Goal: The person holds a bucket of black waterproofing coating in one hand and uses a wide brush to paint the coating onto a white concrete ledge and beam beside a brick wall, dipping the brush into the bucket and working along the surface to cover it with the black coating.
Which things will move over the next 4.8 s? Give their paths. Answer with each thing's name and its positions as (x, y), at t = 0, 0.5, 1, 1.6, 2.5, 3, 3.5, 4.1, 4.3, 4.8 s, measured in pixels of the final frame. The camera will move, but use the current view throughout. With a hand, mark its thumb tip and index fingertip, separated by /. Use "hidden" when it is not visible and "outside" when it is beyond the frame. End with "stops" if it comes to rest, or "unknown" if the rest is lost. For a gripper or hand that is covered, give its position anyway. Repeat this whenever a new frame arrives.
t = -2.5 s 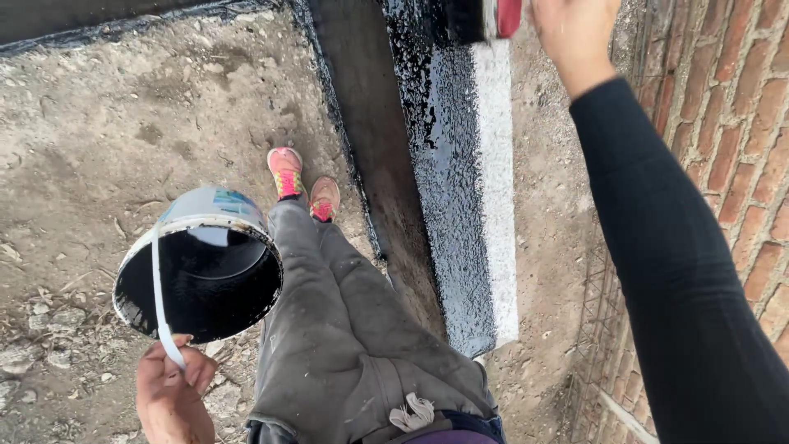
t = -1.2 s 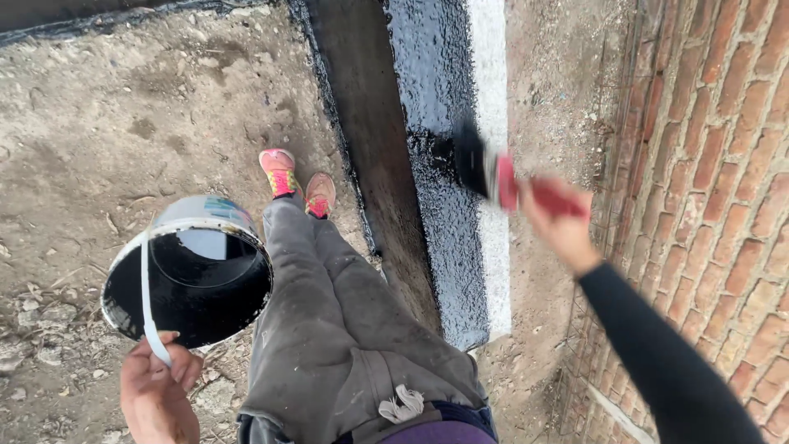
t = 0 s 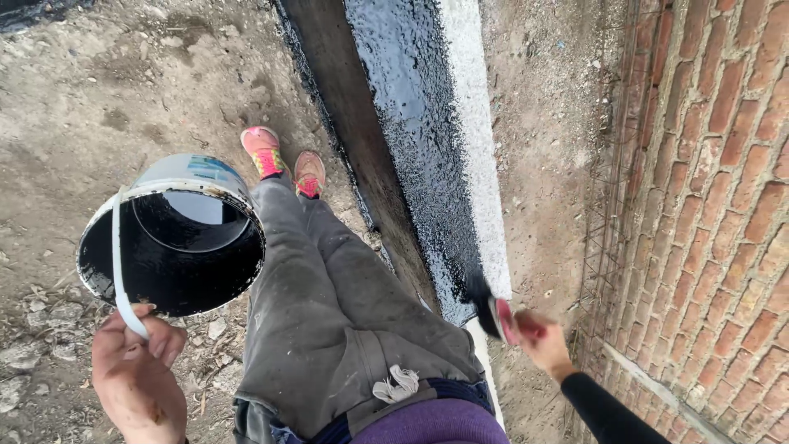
white plastic bucket of black coating: (174, 238) (162, 251) (164, 268) (151, 263) (125, 277) (168, 268) (185, 294) (139, 292) (173, 275) (234, 309)
wide red-handled paint brush: (505, 322) (476, 168) outside (466, 268) (436, 83) (474, 347) (419, 19) (432, 123) (451, 245) (475, 286)
left hand: (128, 346)/(147, 321) (138, 359)/(142, 328) (150, 365)/(148, 333) (144, 352)/(145, 326) (118, 359)/(120, 332) (128, 348)/(143, 325) (185, 364)/(191, 344) (122, 376)/(132, 354) (134, 358)/(154, 339) (196, 381)/(211, 354)
right hand: (513, 318)/(512, 322) (484, 145)/(490, 147) outside (474, 265)/(473, 260) (452, 93)/(460, 88) (482, 351)/(484, 345) outside (446, 133)/(451, 128) (460, 262)/(465, 255) (484, 280)/(484, 281)

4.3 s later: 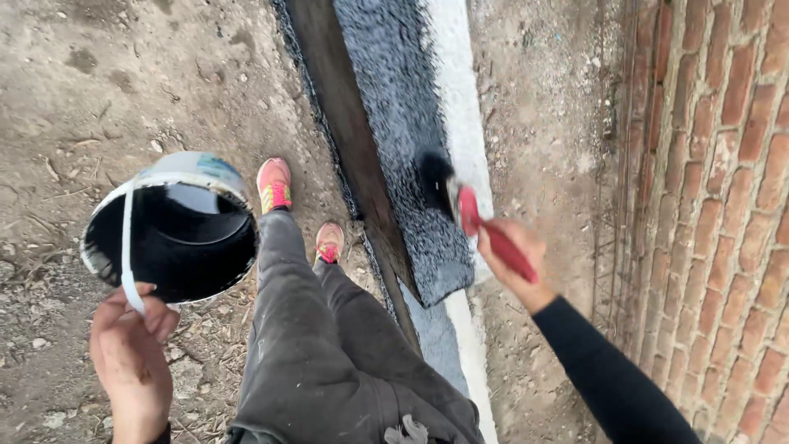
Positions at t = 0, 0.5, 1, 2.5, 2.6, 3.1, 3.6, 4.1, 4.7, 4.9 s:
white plastic bucket of black coating: (173, 229) (236, 272) (162, 303) hidden hidden (184, 383) (157, 346) (116, 322) (148, 336) (135, 332)
wide red-handled paint brush: (471, 213) (494, 265) (466, 54) (513, 305) (509, 294) (477, 83) (428, 41) outside outside outside
left hand: (125, 314)/(148, 296) (191, 344)/(209, 318) (143, 389)/(151, 363) unknown
right hand: (480, 232)/(486, 224) (503, 258)/(503, 260) (485, 41)/(496, 42) (527, 307)/(532, 296) (528, 292)/(530, 280) (502, 83)/(507, 80) (443, 21)/(454, 20) outside outside outside

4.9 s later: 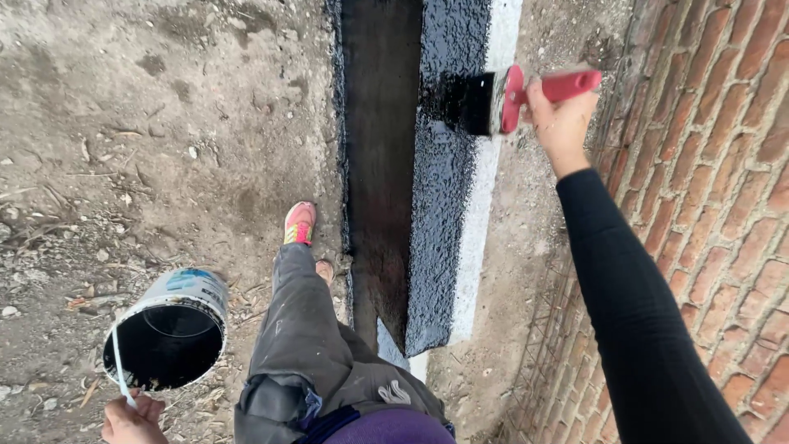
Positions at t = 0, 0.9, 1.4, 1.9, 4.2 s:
white plastic bucket of black coating: (168, 331) (161, 325) (158, 331) (163, 355) (124, 253)
wide red-handled paint brush: (514, 99) (487, 230) (503, 153) (481, 248) (515, 48)
left hand: (118, 398)/(135, 392) (114, 391)/(130, 388) (102, 404)/(118, 396) (112, 428)/(127, 426) (67, 343)/(88, 351)
right hand: (529, 88)/(530, 97) (496, 201)/(502, 211) (520, 143)/(532, 141) (496, 234)/(497, 240) (539, 45)/(542, 45)

